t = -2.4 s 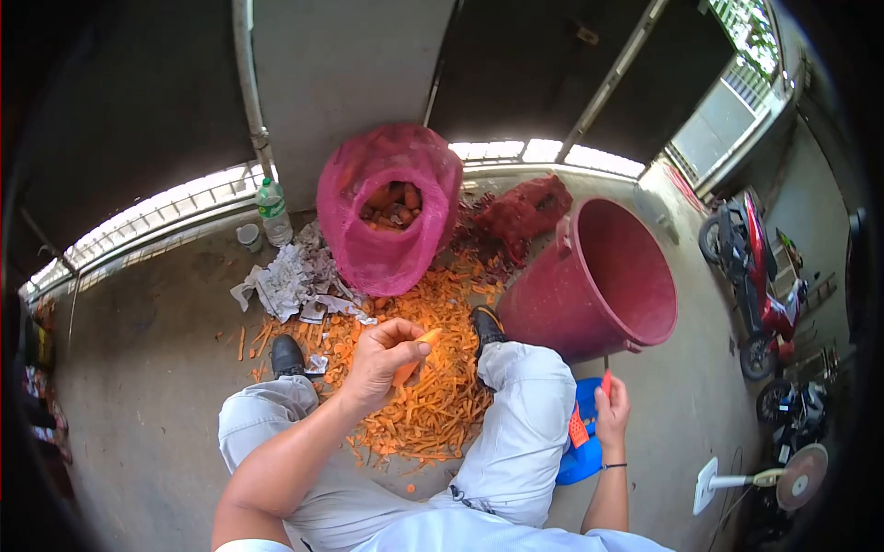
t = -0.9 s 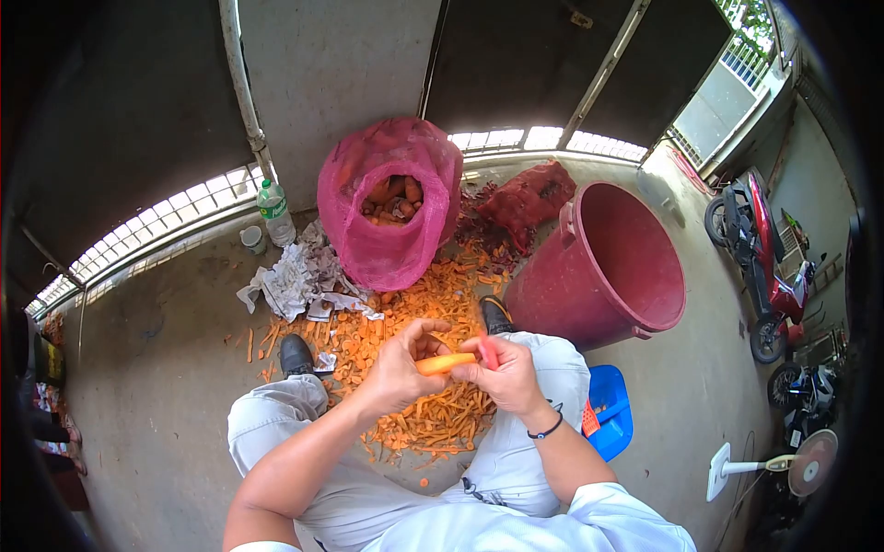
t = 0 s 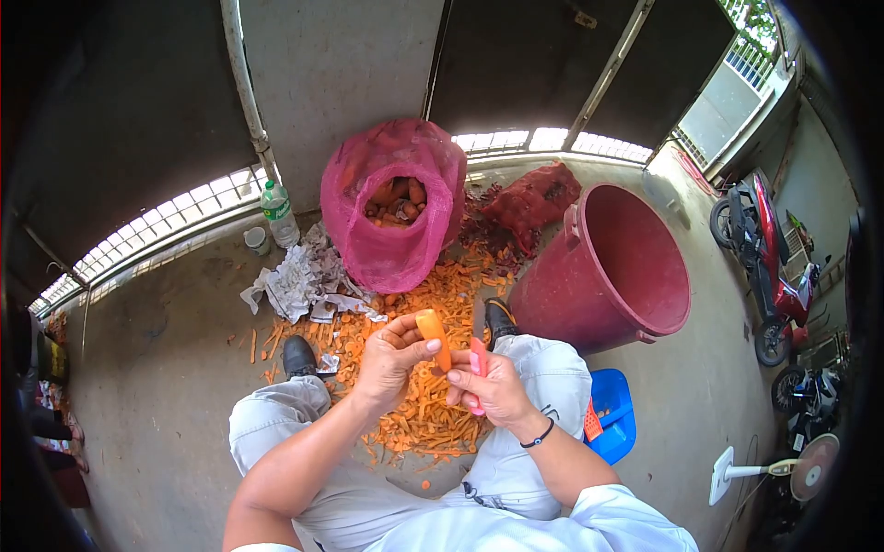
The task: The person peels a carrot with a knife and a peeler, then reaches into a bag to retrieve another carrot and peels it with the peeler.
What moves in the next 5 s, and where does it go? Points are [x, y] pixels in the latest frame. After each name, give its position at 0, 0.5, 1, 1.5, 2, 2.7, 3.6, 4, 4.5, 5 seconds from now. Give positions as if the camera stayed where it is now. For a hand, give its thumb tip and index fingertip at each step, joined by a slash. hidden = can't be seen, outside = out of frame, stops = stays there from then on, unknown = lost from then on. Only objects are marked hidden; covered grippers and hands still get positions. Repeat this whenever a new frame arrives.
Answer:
small peeled carrot: [435, 338] [437, 342] [440, 355] [441, 356] [441, 361] [432, 317] [429, 305] [427, 307] [431, 308] [434, 313]
knife with red-pink handle: [478, 359] [474, 355] [463, 372] [477, 368] [511, 324] [455, 317] [466, 310] [453, 316] [459, 317] [462, 313]
left hand: [438, 345]/[431, 315] [447, 355]/[446, 331] [444, 362]/[446, 350] [439, 364]/[448, 359] [433, 367]/[452, 364] [436, 338]/[425, 321] [431, 322]/[428, 303] [434, 327]/[419, 300] [433, 328]/[427, 298] [424, 327]/[434, 301]
right hand: [455, 369]/[445, 364] [473, 371]/[479, 356] [465, 388]/[478, 375] [476, 386]/[487, 373] [509, 333]/[515, 335] [463, 334]/[467, 313] [472, 327]/[484, 312] [460, 335]/[478, 318] [466, 337]/[472, 318] [468, 332]/[474, 311]

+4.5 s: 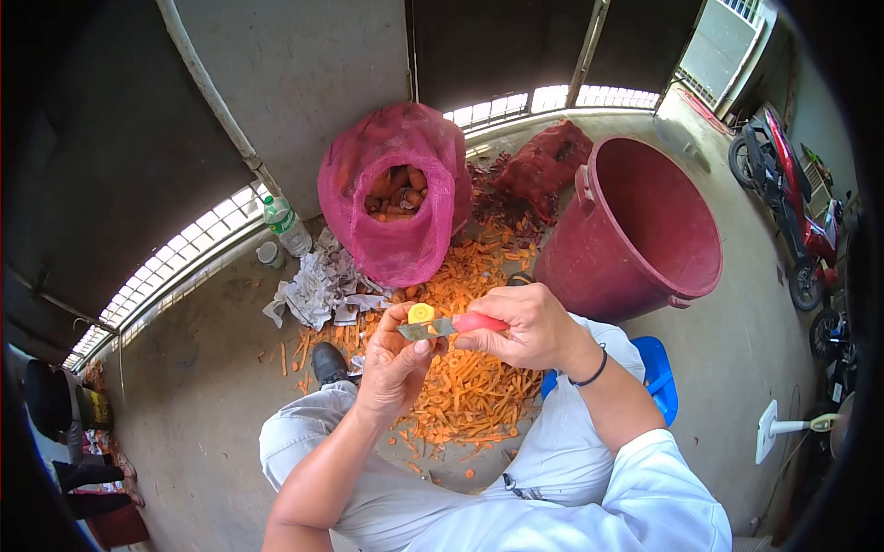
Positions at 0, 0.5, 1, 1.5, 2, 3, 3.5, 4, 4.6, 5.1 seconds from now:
small peeled carrot: [421, 319] [427, 323] [434, 336] [455, 341] [445, 336] [451, 313] [455, 319] [433, 302] [440, 315] [437, 305]
knife with red-pink handle: [454, 324] [458, 319] [476, 291] [478, 304] [475, 294] [491, 267] [485, 269] [456, 308] [472, 279] [455, 318]
left hand: [424, 342]/[418, 306] [416, 341]/[427, 308] [413, 338]/[439, 316] [440, 337]/[455, 314] [402, 307]/[412, 329] [421, 329]/[424, 313] [445, 347]/[463, 316] [437, 336]/[444, 305] stops
right hand: [464, 346]/[471, 322] [465, 340]/[472, 314] [481, 311]/[486, 299] [461, 334]/[453, 307] [458, 335]/[453, 310] [472, 328]/[464, 294] [475, 311]/[459, 287] [467, 319]/[470, 301] [479, 290]/[495, 281] [463, 326]/[485, 323]

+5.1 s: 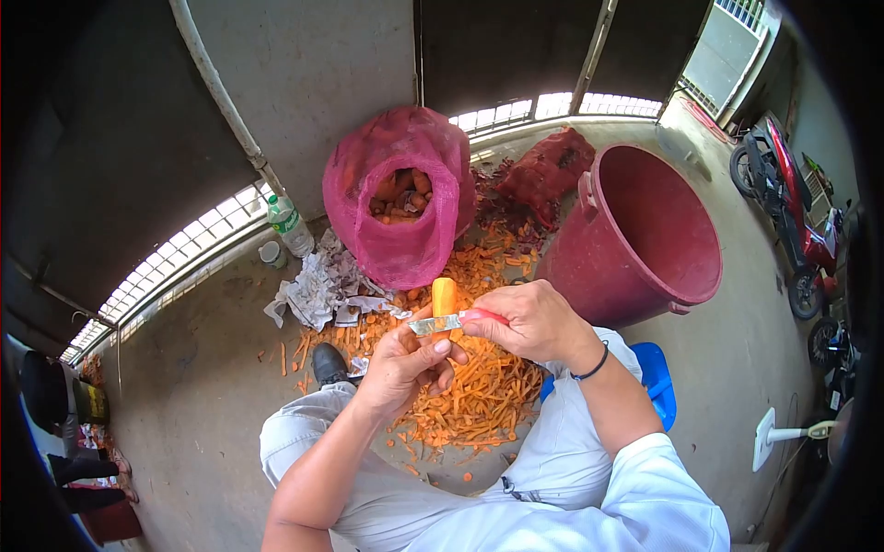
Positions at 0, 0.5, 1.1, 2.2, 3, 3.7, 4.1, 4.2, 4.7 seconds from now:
small peeled carrot: [443, 305] [447, 315] [449, 316] [447, 308] [456, 322] [460, 320] [406, 295] [389, 290] [379, 284]
knife with red-pink handle: [461, 319] [483, 283] [477, 297] [466, 320] [506, 260] [470, 292] [458, 290] [462, 287] [466, 282]
left hand: [448, 340]/[450, 311] [451, 347]/[450, 307] [451, 348]/[452, 311] [451, 347]/[447, 306] [456, 359]/[452, 315] [462, 349]/[452, 313] [422, 316]/[414, 298] [404, 308]/[402, 296] [394, 303]/[390, 291]
right hand: [469, 326]/[491, 324] [490, 293]/[507, 294] [485, 310]/[509, 307] [476, 330]/[504, 326] [507, 274]/[523, 277] [486, 308]/[490, 304] [483, 311]/[484, 302] [485, 310]/[490, 303] [479, 304]/[492, 299]

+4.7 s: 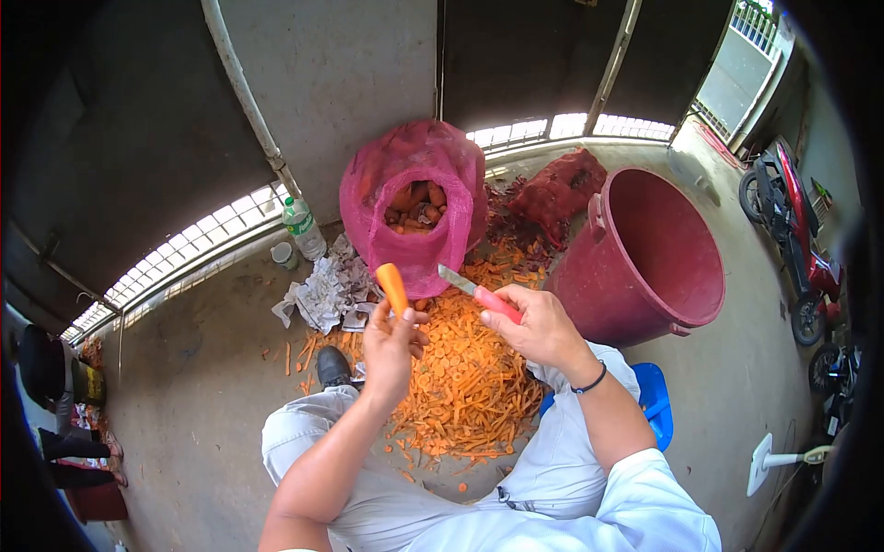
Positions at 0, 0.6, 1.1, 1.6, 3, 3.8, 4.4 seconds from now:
small peeled carrot: [394, 290] [483, 299] [493, 309] [587, 257] [677, 278] hidden hidden
knife with red-pink handle: [478, 293] [531, 264] [523, 277] [639, 246] [700, 268] [654, 391] [652, 384]
orange plastic peeler: hidden hidden hidden hidden [628, 420] [628, 420] [642, 310]
left hand: [407, 309]/[403, 297] [450, 329]/[445, 318] [482, 325]/[477, 309] [457, 296]/[446, 319] [458, 321]/[456, 311] [454, 320]/[452, 319] [433, 259]/[428, 258]
right hand: [488, 314]/[501, 311] [499, 301]/[496, 273] [494, 321]/[491, 292] [608, 273]/[614, 238] [690, 268]/[690, 273] [633, 415]/[645, 400] [639, 308]/[641, 304]

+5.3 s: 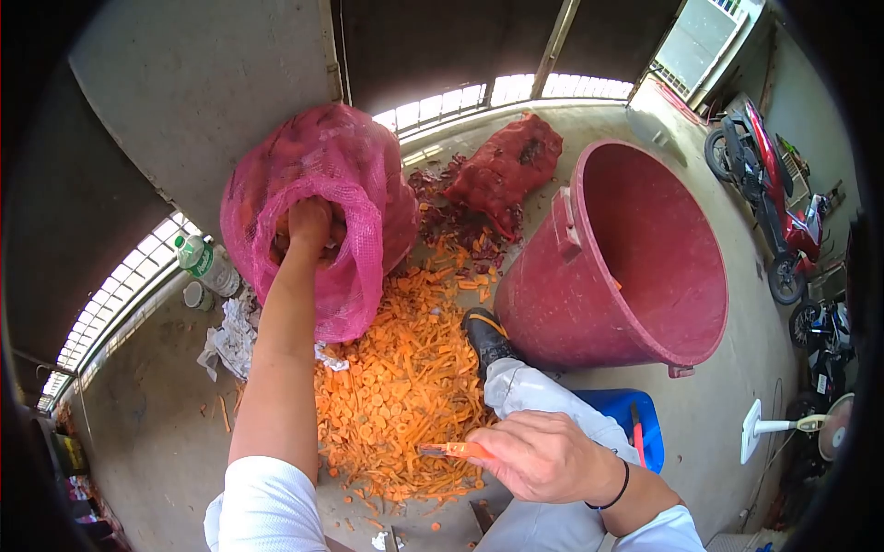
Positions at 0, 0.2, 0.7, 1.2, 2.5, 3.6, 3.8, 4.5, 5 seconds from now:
orange plastic peeler: [463, 450] [468, 443] [468, 427] [431, 437] [349, 505] [437, 341] [373, 418] [441, 357] [333, 519]
large thick carrot: hidden hidden [314, 238] [283, 371] [296, 464] [317, 526] [297, 469] [323, 512] [312, 465]
left hand: [320, 222]/[316, 209] [320, 221]/[316, 210] [308, 230]/[312, 215] [285, 399]/[275, 325] [268, 451]/[297, 422] [284, 505]/[327, 515] [271, 451]/[305, 450] [290, 484]/[327, 492] [283, 447]/[312, 448]
right hand: [479, 459]/[480, 440] [484, 454]/[484, 435] [480, 444]/[486, 429] [425, 435]/[416, 424] [369, 519]/[344, 496] [456, 331]/[454, 318] [392, 409]/[392, 386] [449, 341]/[461, 326] [339, 523]/[339, 503]

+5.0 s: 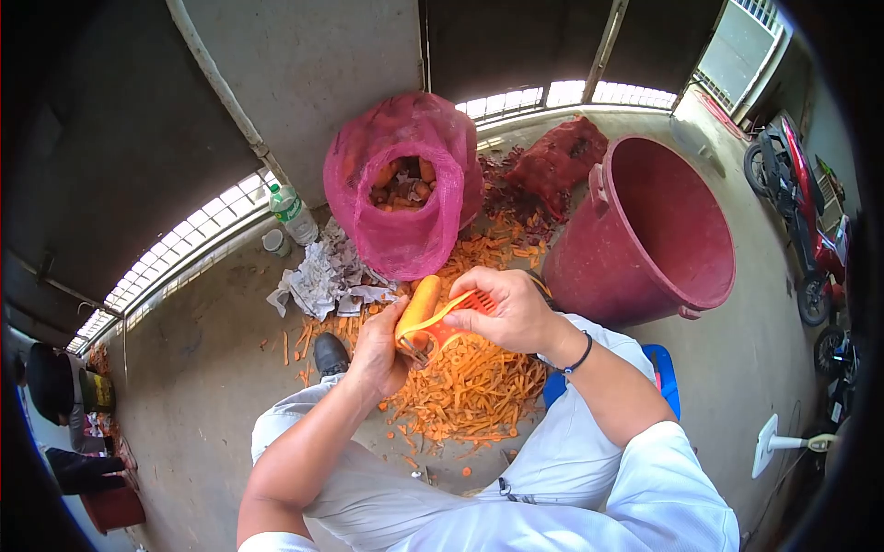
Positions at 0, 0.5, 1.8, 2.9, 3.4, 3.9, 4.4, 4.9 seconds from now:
orange plastic peeler: [445, 319] [474, 270] [501, 233] [450, 298] [465, 284] [434, 318] [464, 290] [446, 303]
large thick carrot: [417, 312] [427, 318] [417, 305] [406, 318] [419, 328] [404, 318] [418, 333] [403, 320]
left hand: [400, 293]/[420, 299] [412, 296]/[430, 302] [396, 290]/[422, 297] [389, 299]/[415, 305] [404, 305]/[419, 318] [391, 299]/[411, 308] [405, 311]/[422, 319] [389, 306]/[416, 309]
right hand: [450, 319]/[455, 300] [483, 259]/[486, 249] [512, 225]/[520, 218] [455, 297]/[459, 280] [467, 278]/[471, 263] [442, 317]/[446, 298] [466, 285]/[469, 271] [449, 307]/[454, 288]

